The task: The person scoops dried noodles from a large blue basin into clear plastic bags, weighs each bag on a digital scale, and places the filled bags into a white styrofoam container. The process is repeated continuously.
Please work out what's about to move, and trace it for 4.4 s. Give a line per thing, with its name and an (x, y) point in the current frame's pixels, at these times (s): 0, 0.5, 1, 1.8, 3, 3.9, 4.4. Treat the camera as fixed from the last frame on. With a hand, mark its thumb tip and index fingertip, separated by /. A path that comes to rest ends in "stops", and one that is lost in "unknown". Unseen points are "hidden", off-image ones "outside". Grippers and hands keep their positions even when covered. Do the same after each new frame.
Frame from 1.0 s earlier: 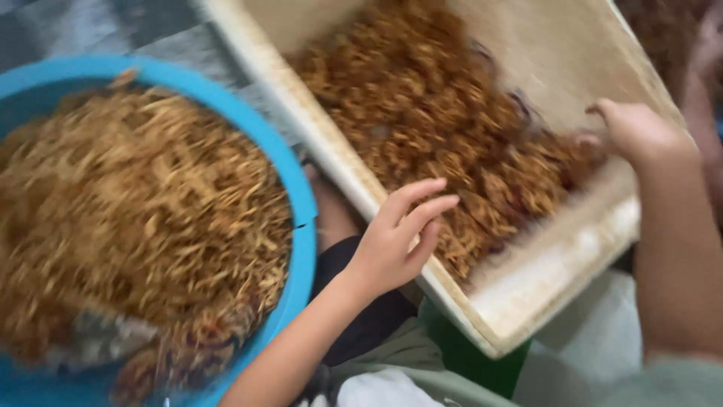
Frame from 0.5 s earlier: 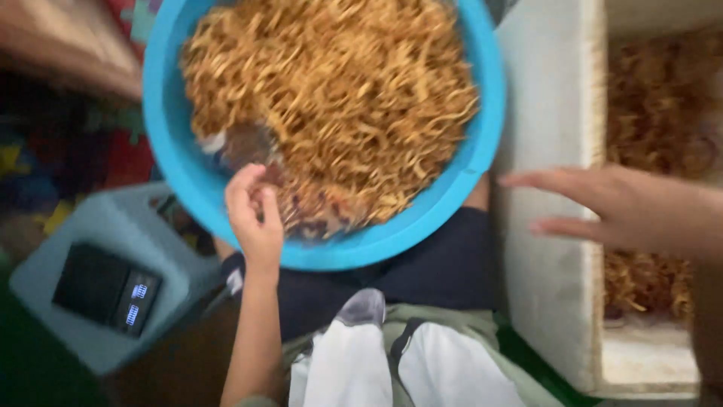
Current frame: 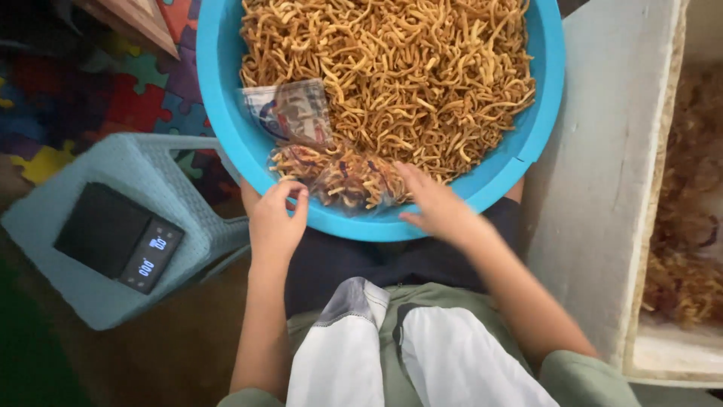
clear plastic bag filled with dried noodles: (364, 181) (361, 176) (411, 149) (371, 156) (402, 167) outside (637, 223)
left hand: (305, 192)/(306, 187) (325, 192)/(327, 178) (333, 161)/(346, 150) (349, 154)/(343, 138) (403, 183)/(388, 159) (608, 172)/(608, 130) (634, 172)/(642, 112)
right hand: (402, 216)/(397, 166) (372, 210)/(375, 200) (436, 165)/(434, 167) (384, 152)/(394, 160) (420, 198)/(448, 135) outside (644, 245)/(674, 223)

